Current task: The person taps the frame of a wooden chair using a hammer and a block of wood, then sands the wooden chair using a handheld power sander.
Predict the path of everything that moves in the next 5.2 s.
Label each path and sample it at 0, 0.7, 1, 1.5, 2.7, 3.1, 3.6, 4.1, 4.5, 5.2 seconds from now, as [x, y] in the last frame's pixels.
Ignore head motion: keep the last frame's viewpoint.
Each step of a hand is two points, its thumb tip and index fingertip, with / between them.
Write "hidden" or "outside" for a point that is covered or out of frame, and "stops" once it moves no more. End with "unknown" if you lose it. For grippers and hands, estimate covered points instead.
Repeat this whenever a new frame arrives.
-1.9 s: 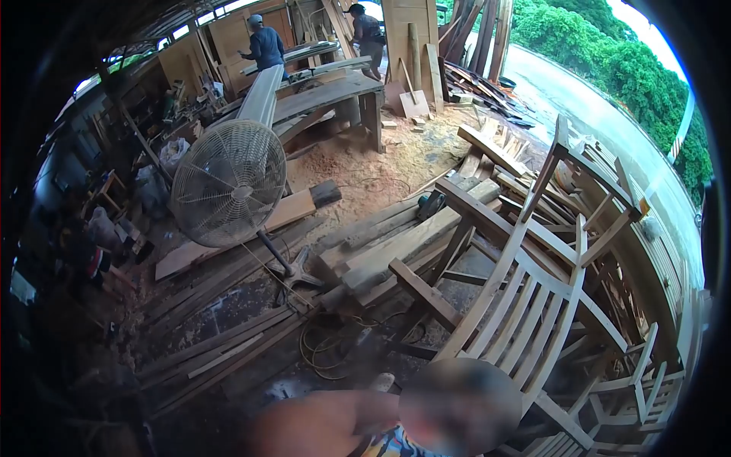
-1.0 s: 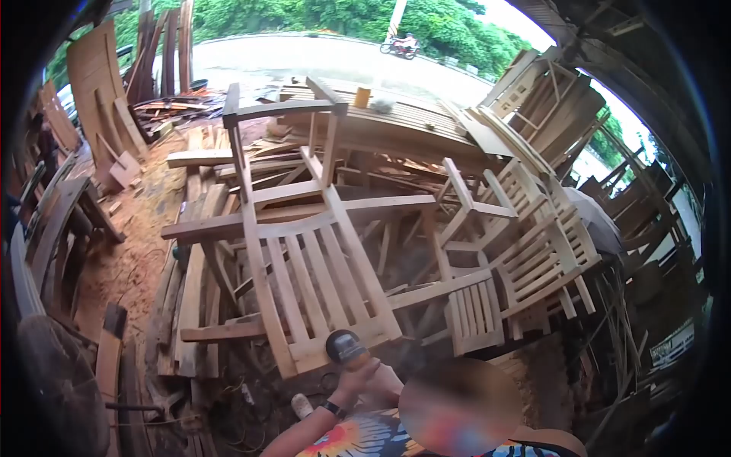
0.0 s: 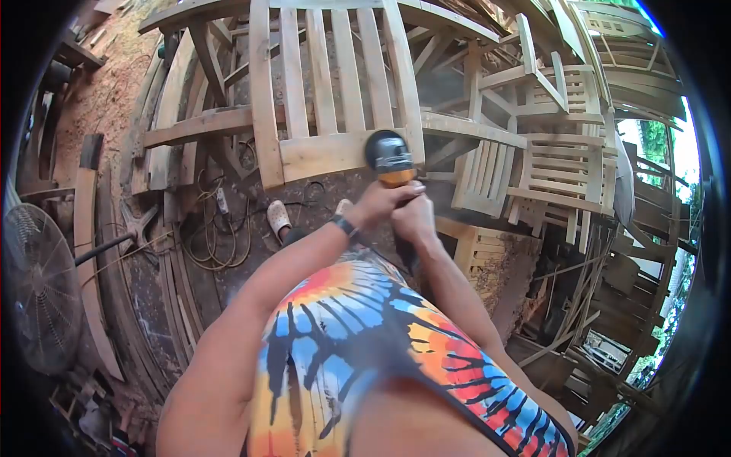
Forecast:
orange and black power sander: [395, 174] [316, 176] [407, 168] [407, 165] [347, 183] [380, 174] [338, 181] [349, 181] [331, 165] [340, 166]
left hand: [419, 184]/[419, 182] [349, 181]/[344, 180] [426, 180]/[427, 177] [426, 176]/[425, 175] [368, 195]/[362, 192] [402, 188]/[398, 186] [365, 193]/[358, 190] [368, 193]/[363, 190] [359, 176]/[356, 177] [369, 177]/[365, 176]
right hand: [391, 198]/[400, 186] [321, 204]/[328, 188] [401, 193]/[408, 184] [400, 189]/[408, 180] [334, 207]/[343, 194] [373, 198]/[380, 188] [334, 205]/[342, 190] [335, 205]/[344, 193] [325, 193]/[335, 184] [340, 195]/[347, 189]

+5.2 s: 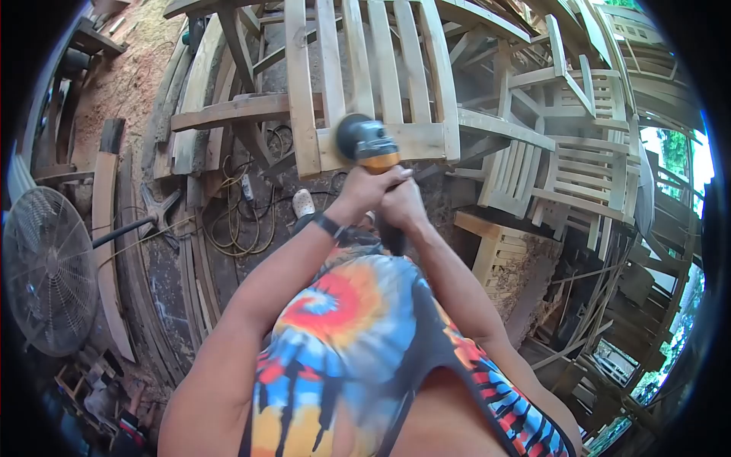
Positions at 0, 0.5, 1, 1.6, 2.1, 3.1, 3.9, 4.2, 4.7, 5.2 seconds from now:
orange and black power sander: [378, 158] [426, 160] [362, 159] [416, 152] [418, 154] [367, 159] [419, 163] [369, 168] [401, 166] [372, 179]
left hand: [407, 170]/[403, 170] [447, 176]/[444, 175] [392, 171]/[384, 172] [440, 165]/[440, 163] [440, 167]/[438, 166] [398, 169]/[393, 168] [441, 178]/[439, 176] [399, 179]/[396, 176] [426, 181]/[423, 180] [401, 191]/[394, 189]
right hand: [376, 187]/[383, 181] [412, 186]/[425, 177] [357, 187]/[366, 175] [412, 177]/[420, 170] [410, 176]/[421, 169] [366, 183]/[372, 174] [414, 188]/[422, 179] [369, 192]/[377, 182] [395, 191]/[405, 183] [366, 203]/[377, 189]

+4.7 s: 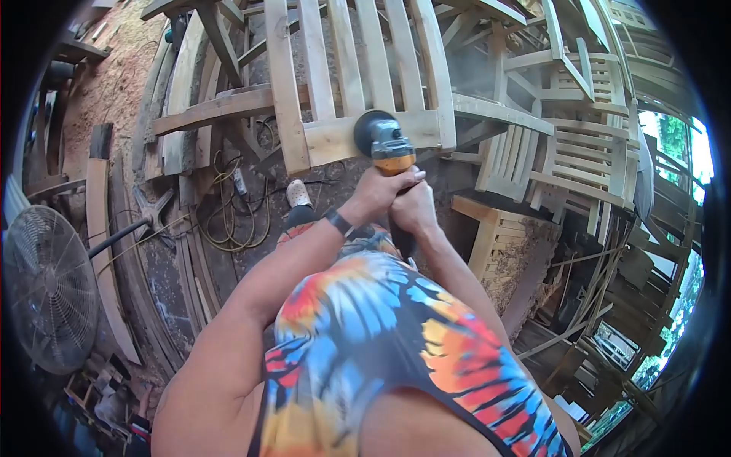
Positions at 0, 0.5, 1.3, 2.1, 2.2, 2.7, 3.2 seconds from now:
orange and black power sander: [394, 158] [364, 172] [371, 170] [386, 171] [376, 171] [392, 163] [411, 172]
left hand: [420, 173]/[417, 171] [395, 185]/[388, 182] [398, 180]/[392, 177] [411, 183]/[404, 180] [408, 185]/[402, 181] [416, 176]/[411, 174] [435, 186]/[433, 182]
right hand: [389, 184]/[399, 175] [359, 199]/[369, 182] [367, 198]/[375, 185] [373, 195]/[384, 182] [370, 196]/[381, 184] [381, 190]/[390, 181] [408, 198]/[418, 189]

